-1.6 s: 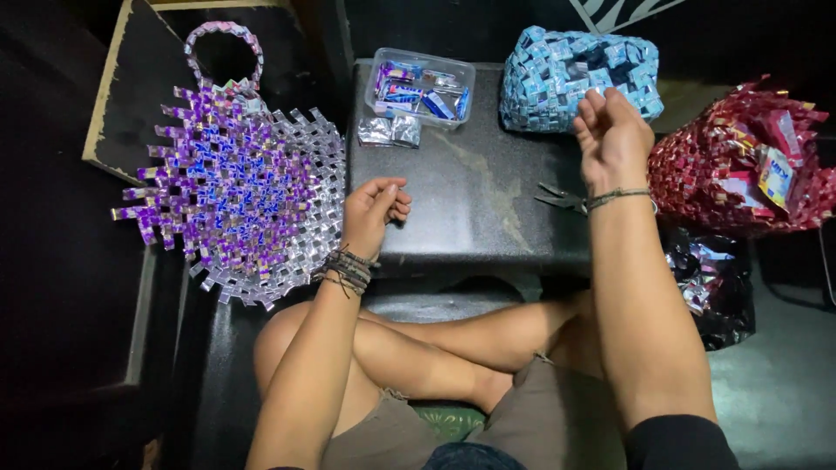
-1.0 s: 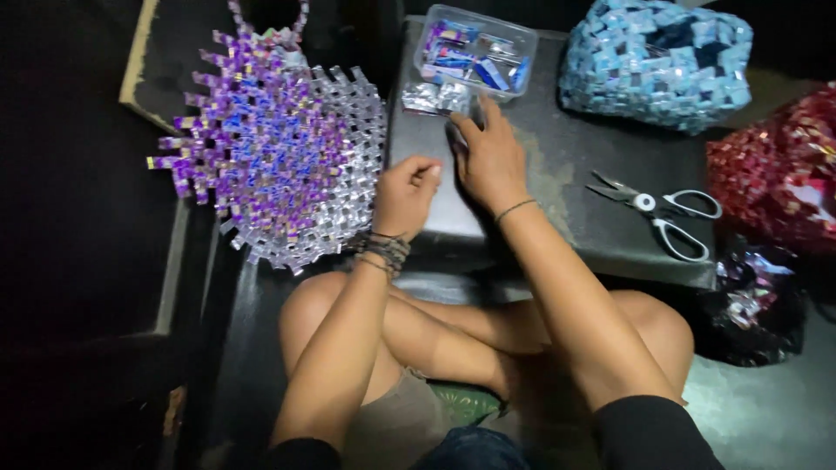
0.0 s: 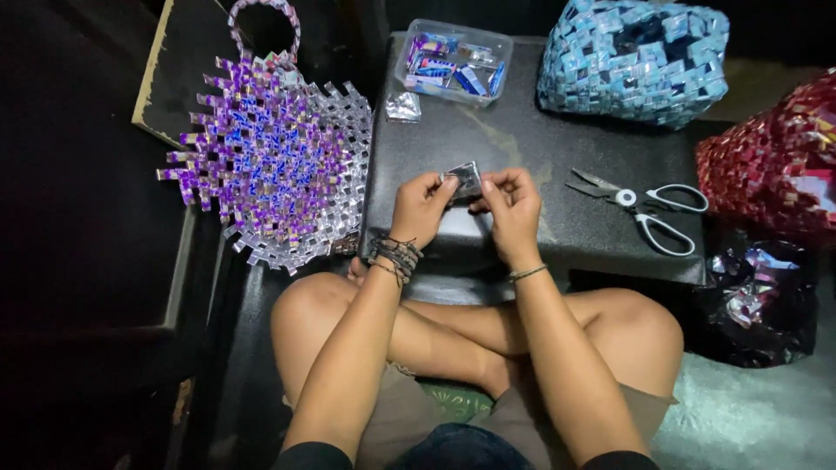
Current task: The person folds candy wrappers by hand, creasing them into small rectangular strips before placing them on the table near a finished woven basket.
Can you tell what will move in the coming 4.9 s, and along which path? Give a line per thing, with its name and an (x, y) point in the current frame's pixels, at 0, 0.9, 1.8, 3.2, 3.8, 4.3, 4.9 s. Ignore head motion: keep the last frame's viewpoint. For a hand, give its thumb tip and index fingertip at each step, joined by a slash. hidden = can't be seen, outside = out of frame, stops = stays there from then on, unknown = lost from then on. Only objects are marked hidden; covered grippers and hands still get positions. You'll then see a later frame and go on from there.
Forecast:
silver foil candy wrapper: (462, 180) (465, 192) (468, 192) (462, 187) (464, 184) (458, 191) (463, 203)
left hand: (454, 179)/(453, 196) (458, 192)/(456, 190) (459, 194)/(456, 197) (451, 189)/(462, 180) (459, 194)/(463, 193) (450, 187)/(454, 185) (454, 189)/(456, 193)
right hand: (489, 182)/(492, 177) (467, 190)/(470, 178) (477, 182)/(475, 186) (462, 193)/(459, 189) (465, 190)/(464, 193) (462, 191)/(469, 199) (462, 208)/(475, 211)

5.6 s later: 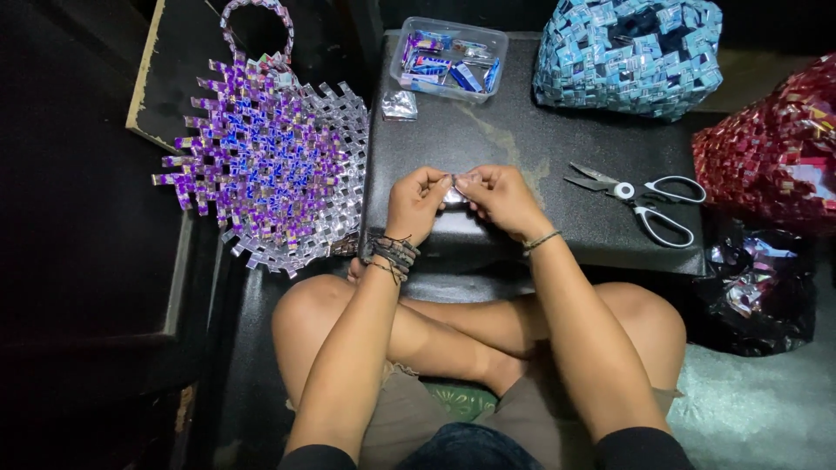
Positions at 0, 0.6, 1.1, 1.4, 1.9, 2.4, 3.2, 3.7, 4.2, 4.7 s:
silver foil candy wrapper: (456, 191) (463, 184) (464, 180) (463, 183) (461, 190) (463, 183) (469, 181) (462, 181) (467, 180) (467, 176)
right hand: (462, 184)/(461, 186) (478, 176)/(470, 181) (478, 175)/(469, 168) (478, 179)/(471, 173) (470, 186)/(466, 178) (479, 180)/(472, 169) (486, 175)/(472, 166) (470, 176)/(470, 173) (472, 173)/(472, 172) (499, 154)/(478, 165)

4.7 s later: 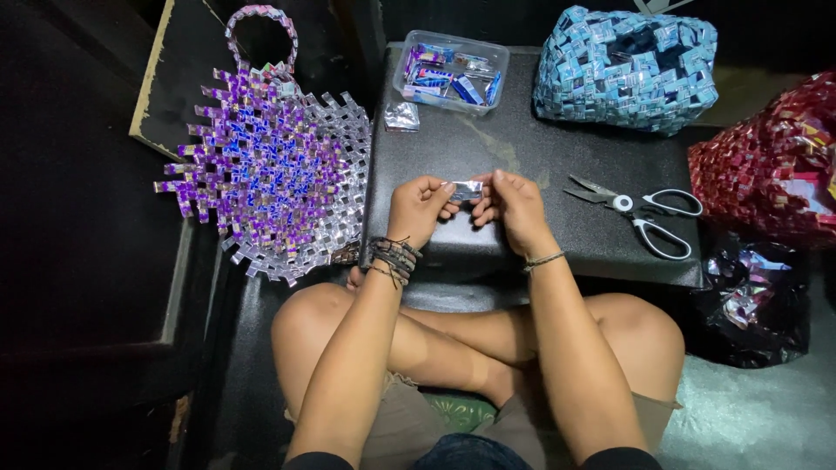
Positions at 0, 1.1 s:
right hand: (497, 170)/(476, 181) (478, 182)/(474, 196)

